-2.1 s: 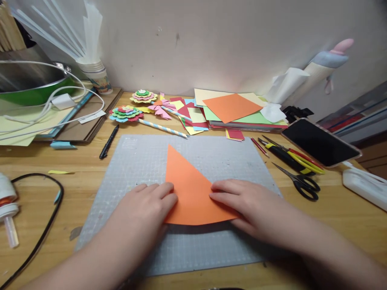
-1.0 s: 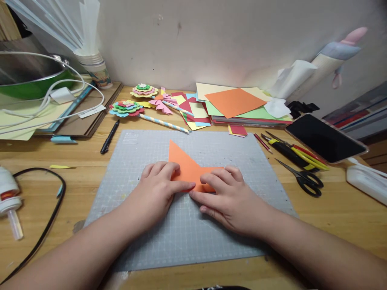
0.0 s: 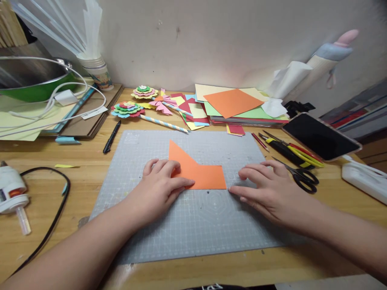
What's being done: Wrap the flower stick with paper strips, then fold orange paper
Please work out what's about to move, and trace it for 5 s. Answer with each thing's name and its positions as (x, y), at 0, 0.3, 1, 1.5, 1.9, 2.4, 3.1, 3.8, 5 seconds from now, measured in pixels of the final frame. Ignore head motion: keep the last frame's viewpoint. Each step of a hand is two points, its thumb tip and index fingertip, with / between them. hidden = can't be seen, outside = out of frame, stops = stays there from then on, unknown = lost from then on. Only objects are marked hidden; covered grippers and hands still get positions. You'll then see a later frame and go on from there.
orange paper folded into a triangle: (191, 172) (191, 172) (193, 171) (189, 173) (188, 173) (184, 172) (198, 198) stops
left hand: (185, 186)/(195, 186) (181, 187)/(193, 186) (178, 197)/(193, 192) (144, 195)/(170, 193) (140, 196)/(163, 196) (143, 183)/(163, 158) (179, 170)/(178, 170) (187, 175)/(191, 170) (187, 182)/(194, 173)
right hand: (243, 194)/(233, 192) (226, 201)/(215, 193) (223, 198)/(214, 197) (224, 197)/(214, 197) (222, 196)/(215, 198) (209, 189)/(210, 189) (220, 183)/(202, 177) (216, 164)/(213, 155) (219, 164)/(218, 161)

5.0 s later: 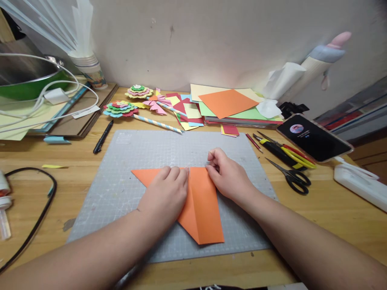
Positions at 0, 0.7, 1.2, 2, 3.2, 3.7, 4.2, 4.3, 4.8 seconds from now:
orange paper folded into a triangle: (191, 200) (190, 182) (188, 183) (186, 169) (173, 161) (176, 166) (176, 166) (180, 174) (193, 184)
rectangular orange paper strip: hidden hidden hidden (205, 175) (208, 180) (233, 147) stops
left hand: (178, 184)/(186, 174) (183, 180)/(186, 163) (184, 180)/(187, 161) (183, 178)/(183, 157) (184, 180)/(182, 160) (170, 161)/(166, 144) (168, 172)/(165, 138) (169, 173)/(169, 156) (177, 185)/(167, 187)
right hand: (211, 166)/(210, 162) (210, 164)/(212, 162) (211, 167)/(214, 164) (210, 169)/(217, 169) (217, 182)/(224, 182) (243, 147)/(251, 143) (195, 153)/(187, 149) (198, 153)/(191, 157) (204, 158)/(191, 168)

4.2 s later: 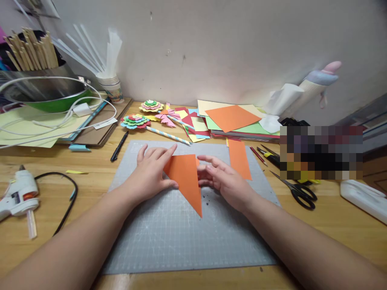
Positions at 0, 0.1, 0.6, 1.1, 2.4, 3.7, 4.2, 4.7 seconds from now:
orange paper folded into a triangle: (186, 175) (190, 183) (204, 193) (198, 225) (193, 202) (193, 176) (196, 183) (194, 188)
left hand: (178, 181)/(177, 149) (180, 182)/(179, 166) (188, 193)/(179, 194) (194, 196)/(182, 210) (189, 181)/(185, 182) (175, 167)/(171, 164) (188, 193)/(185, 202) (189, 204)/(187, 214)
right hand: (206, 164)/(197, 160) (208, 164)/(201, 168) (214, 169)/(201, 178) (203, 190)/(203, 197) (196, 189)/(200, 196) (204, 174)/(200, 168) (209, 175)/(203, 165) (204, 207)/(202, 211)

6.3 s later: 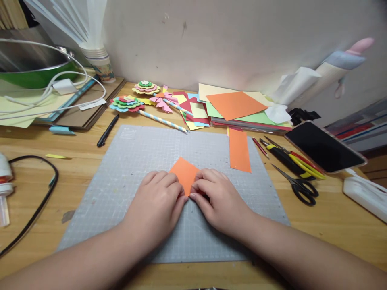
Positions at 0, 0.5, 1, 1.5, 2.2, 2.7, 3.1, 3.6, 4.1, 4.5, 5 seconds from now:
orange paper folded into a triangle: (184, 176) (189, 178) (196, 179) (197, 178) (204, 178) (209, 181) (210, 181) (211, 182) (210, 180) (195, 177) (188, 177)
left hand: (185, 195)/(181, 200) (184, 191)/(180, 200) (192, 187)/(188, 197) (193, 187)/(189, 195) (209, 185)/(200, 193) (207, 184)/(200, 190) (207, 186)/(200, 187) (205, 187)/(200, 187) (212, 185)/(200, 185) (195, 193)/(188, 195) (185, 191)/(181, 199)
right hand: (193, 192)/(195, 196) (206, 187)/(207, 192) (218, 194)/(216, 193) (215, 190)/(217, 192) (211, 186)/(216, 190) (222, 185)/(224, 188) (221, 183)/(227, 187) (232, 178)/(234, 185) (234, 202)/(217, 200) (235, 201)/(217, 198) (213, 208)/(197, 195)

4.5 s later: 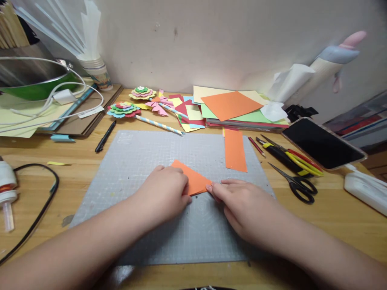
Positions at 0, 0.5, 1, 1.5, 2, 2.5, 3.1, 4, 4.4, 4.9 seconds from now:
orange paper folded into a triangle: (190, 180) (183, 179) (185, 179) (184, 179) (182, 180) (181, 180) (180, 182) stops
left hand: (189, 195)/(183, 197) (180, 193)/(177, 201) (179, 192)/(172, 202) (178, 192)/(173, 202) (173, 194)/(167, 203) (173, 194)/(165, 203) (163, 196)/(152, 207) (139, 202)/(131, 210) (158, 221)/(168, 202) (148, 226)/(156, 205)
right hand: (229, 202)/(212, 199) (208, 209)/(192, 197) (201, 213)/(185, 198) (208, 222)/(185, 207) (204, 219)/(184, 207) (198, 219)/(184, 211) (196, 221)/(181, 215) (196, 220)/(179, 210) stops

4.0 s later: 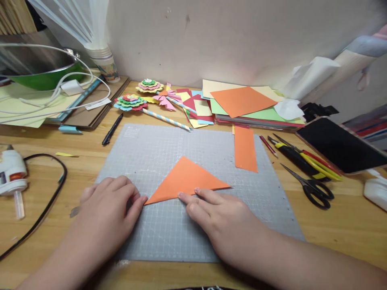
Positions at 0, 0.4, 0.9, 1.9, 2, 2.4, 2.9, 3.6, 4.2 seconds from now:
orange paper folded into a triangle: (186, 180) (186, 179) (186, 180) (188, 178) (187, 178) (187, 178) (187, 179) (193, 173) (180, 171)
left hand: (146, 197)/(137, 204) (165, 217)/(176, 198) (155, 222)/(162, 200) (164, 215)/(173, 200) (165, 214)/(173, 200) (166, 213)/(173, 199) (166, 213)/(173, 200) (192, 190)/(191, 197) (203, 190)/(200, 195)
right hand: (203, 218)/(186, 207) (200, 218)/(185, 208) (202, 219)/(185, 206) (199, 219)/(187, 195) (203, 217)/(191, 193) (227, 207)/(215, 192) (248, 200)/(241, 196) (220, 195)/(220, 197) (220, 189)/(221, 197)

